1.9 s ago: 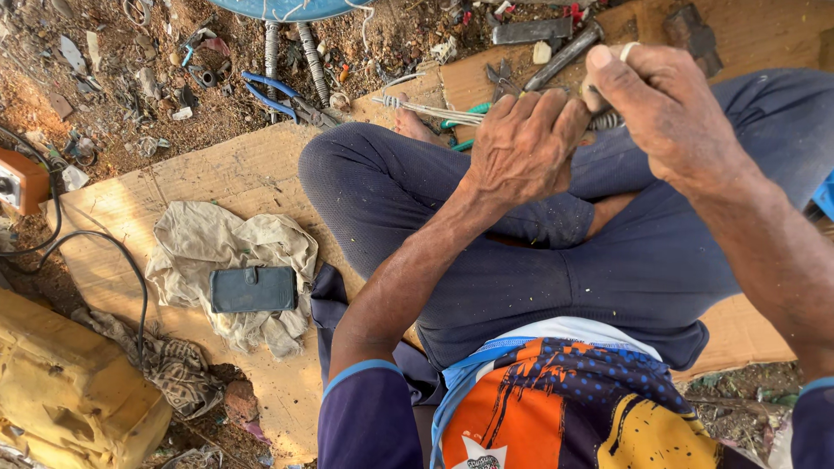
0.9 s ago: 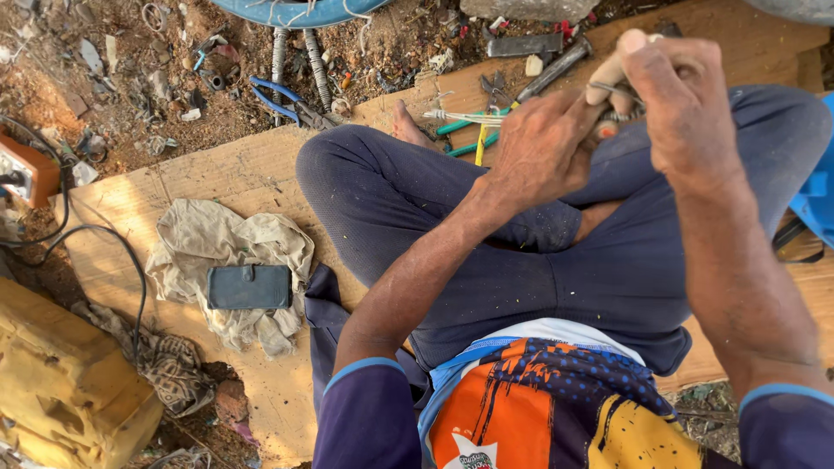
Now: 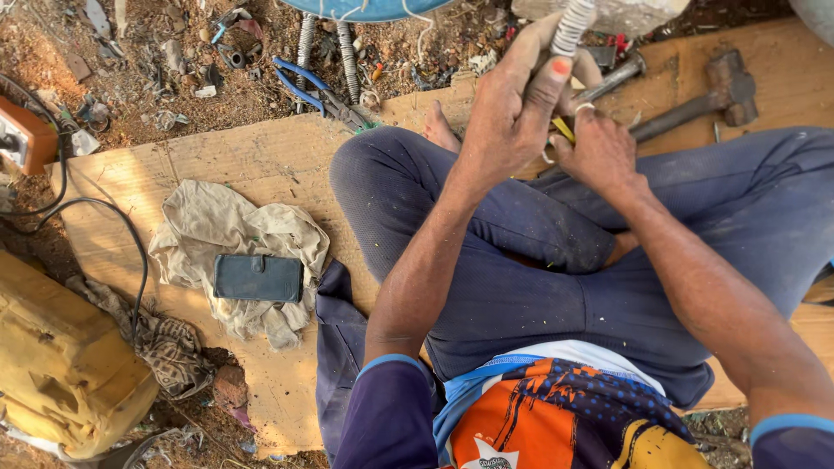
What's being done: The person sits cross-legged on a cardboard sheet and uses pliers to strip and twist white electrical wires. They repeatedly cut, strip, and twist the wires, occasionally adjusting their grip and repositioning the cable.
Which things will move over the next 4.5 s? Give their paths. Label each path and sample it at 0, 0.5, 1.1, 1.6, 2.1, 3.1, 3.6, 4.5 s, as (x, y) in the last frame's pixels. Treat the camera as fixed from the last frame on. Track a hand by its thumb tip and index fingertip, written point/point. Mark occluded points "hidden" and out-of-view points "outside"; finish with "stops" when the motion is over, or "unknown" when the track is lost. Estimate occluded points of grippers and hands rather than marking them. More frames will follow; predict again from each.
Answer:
coiled white wire bundle: (560, 59) (550, 69) (578, 92) (603, 73) (596, 88) (601, 102) (588, 105) (586, 124)
yellow-handled cutters: (563, 128) (628, 96) (742, 156) (724, 143) (676, 139) (644, 152) (654, 165) (656, 119)
left hand: (567, 66)/(571, 18) (554, 98)/(561, 35) (555, 92)/(602, 80) (590, 96)/(615, 48) (588, 115)/(596, 61) (579, 113)/(604, 98) (558, 98)/(595, 131) (572, 108)/(608, 97)
right hand: (554, 141)/(579, 121) (644, 121)/(660, 106) (695, 204)/(709, 114) (658, 163)/(692, 96) (632, 150)/(668, 100) (603, 173)/(602, 153) (615, 194)/(615, 141) (641, 102)/(678, 66)

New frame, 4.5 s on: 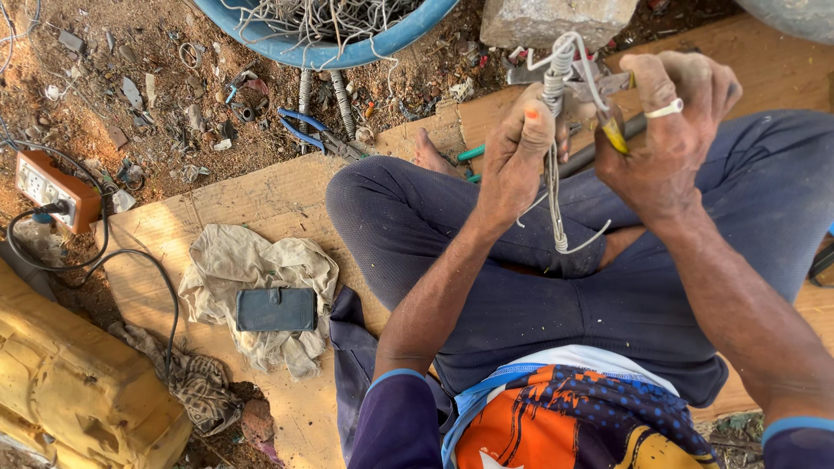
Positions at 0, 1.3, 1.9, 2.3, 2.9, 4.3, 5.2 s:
coiled white wire bundle: (554, 130) (575, 150) (568, 134) (591, 143) (632, 150) (562, 106) (811, 142)
yellow-handled cutters: (610, 117) (606, 150) (585, 163) (562, 118) stops
left hand: (536, 117)/(573, 104) (560, 100)/(599, 116) (570, 114)/(589, 94) (567, 115)/(605, 99) (601, 120)/(601, 66) (609, 78)/(597, 93) (558, 131)/(582, 119)
right hand: (607, 106)/(631, 70) (560, 150)/(570, 120) (584, 134)/(574, 105) (624, 159)/(573, 150) (647, 150)/(595, 164) (551, 139)/(565, 131) (802, 153)/(749, 176)

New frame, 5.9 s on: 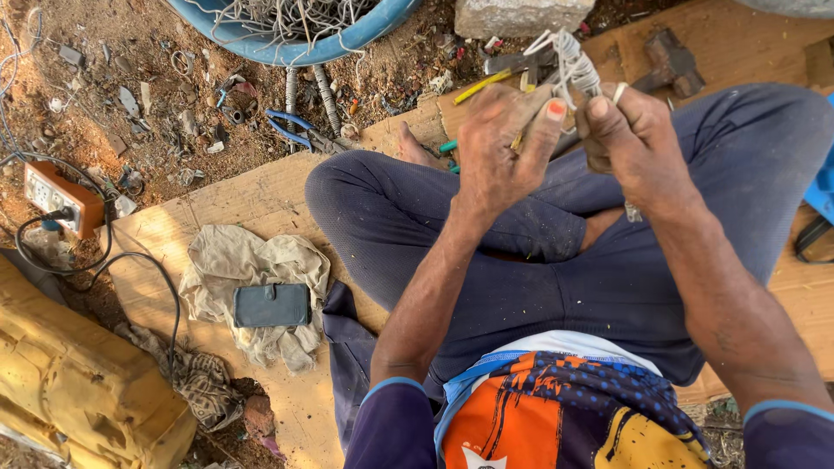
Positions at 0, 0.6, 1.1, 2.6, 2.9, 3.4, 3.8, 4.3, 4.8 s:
coiled white wire bundle: (593, 104) (568, 78) (557, 151) (562, 182) (665, 150) (620, 146) (604, 180) (651, 189) (660, 116)
left hand: (555, 108)/(553, 86) (608, 87)/(606, 75) (571, 108)/(578, 106) (560, 114)/(571, 119) (562, 168)/(568, 151) (595, 225)/(651, 197) unknown
right hand: (601, 105)/(587, 139) (560, 113)/(572, 120) (558, 167)/(593, 180) (561, 186)/(580, 200) (662, 149)/(648, 182) (618, 148)/(620, 166) (601, 196)/(606, 218) (606, 184)/(640, 215) (665, 115)/(648, 152)

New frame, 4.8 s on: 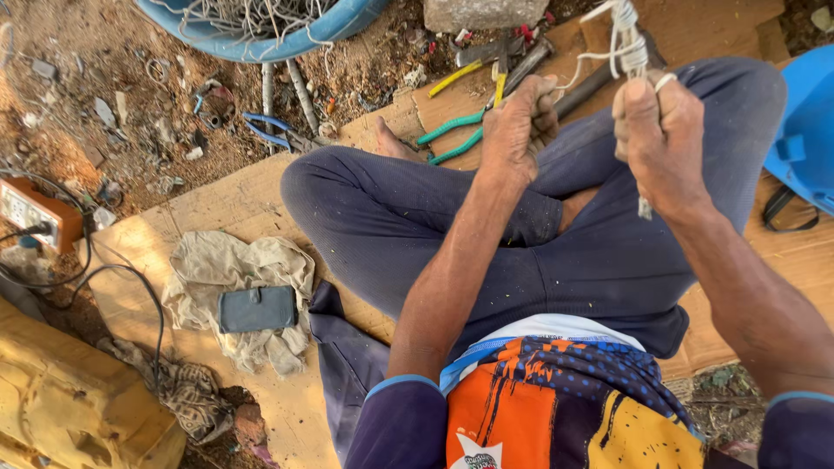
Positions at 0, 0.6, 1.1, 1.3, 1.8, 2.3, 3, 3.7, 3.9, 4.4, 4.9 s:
coiled white wire bundle: (635, 91) (600, 58) (542, 58) (550, 70) (585, 66) (595, 32) (604, 41) (587, 80) (585, 41) (500, 58) (417, 86)
left hand: (545, 86)/(552, 94) (555, 76)/(555, 53) (529, 57)/(560, 55) (526, 58)/(521, 41) (525, 53)/(529, 68) (501, 91)/(494, 74) outside (512, 82)/(521, 63) (533, 101)/(538, 89) (510, 96)/(496, 63) (420, 98)/(431, 69)
right hand: (637, 85)/(624, 124) (585, 53)/(601, 93) (550, 68)/(563, 57) (552, 84)/(573, 100) (577, 76)/(600, 88) (591, 39)/(602, 50) (572, 64)/(597, 86) (600, 83)/(602, 125) (576, 49)/(599, 77) (495, 83)/(505, 42) (553, 71)/(547, 67)

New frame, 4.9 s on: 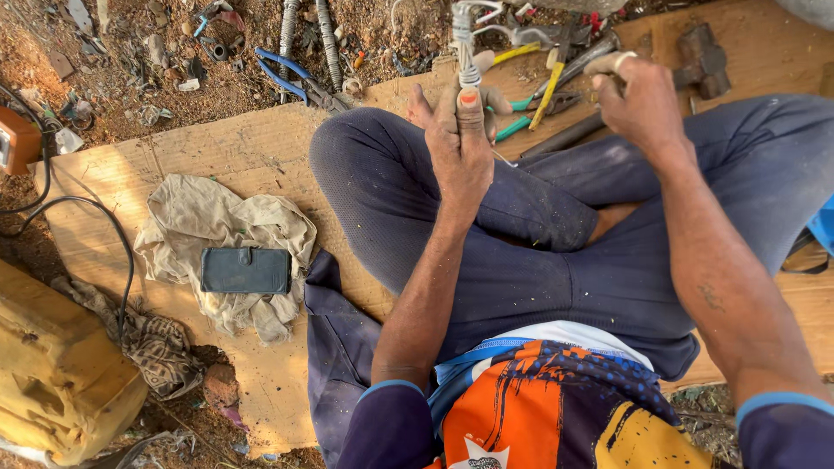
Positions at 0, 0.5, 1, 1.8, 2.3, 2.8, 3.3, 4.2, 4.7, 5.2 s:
coiled white wire bundle: (469, 81) (515, 50) (518, 16) (500, 124) (524, 164) (523, 180) (551, 193) (542, 149) (499, 92) (543, 54)
yellow-handled cutters: (543, 63) (568, 60) (750, 162) hidden (810, 393) (737, 368) (695, 351) (674, 266) (675, 184) (613, 119)
left hand: (473, 96)/(486, 62) (511, 57)/(519, 34) (528, 15)/(523, 31) (524, 115)/(554, 92) (562, 157)/(593, 139) (560, 181)/(614, 168) (588, 218)/(636, 208) (558, 154)/(616, 155) (555, 99)/(569, 105) (511, 9)/(504, 27)
right hand: (601, 77)/(594, 71) (574, 78)/(588, 53) (748, 191)/(734, 134) (707, 386)/(638, 300) (789, 198)/(813, 155) (699, 297)/(667, 267) (670, 287)/(641, 296) (653, 238)/(646, 267) (655, 191)/(695, 189) (596, 134)/(618, 116)

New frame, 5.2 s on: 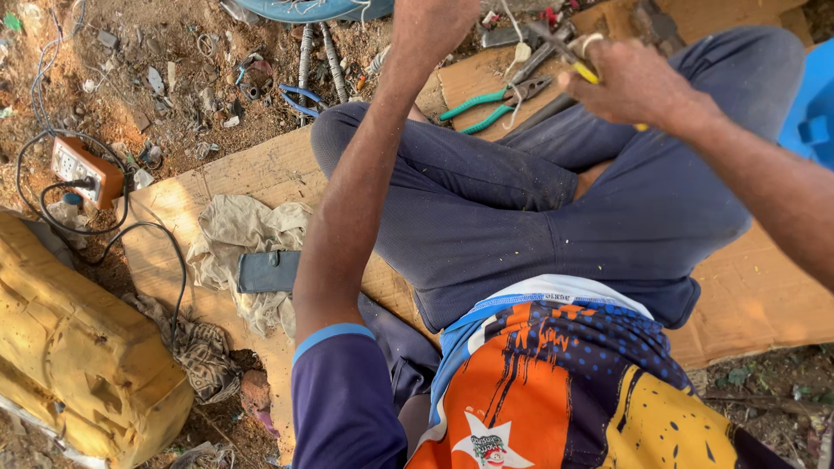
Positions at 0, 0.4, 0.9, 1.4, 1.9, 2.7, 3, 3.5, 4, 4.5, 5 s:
coiled white wire bundle: (508, 20) outside (523, 18) (512, 17) (528, 19) (553, 61) (547, 26) (533, 1) outside (566, 52) outside
yellow-handled cutters: (576, 63) (537, 66) stops
left hand: outside/(471, 1) outside (504, 9)/(526, 41) (501, 22)/(528, 19) (512, 33)/(515, 42) (542, 67)/(544, 75) (529, 30)/(541, 37) (547, 20)/(543, 20) outside/(535, 14) (564, 60)/(572, 75) outside
right hand: (565, 80)/(586, 66) outside outside outside (545, 21)/(537, 22) outside outside/(509, 14) (515, 17)/outside outside outside/(495, 4) (563, 11)/(569, 29)

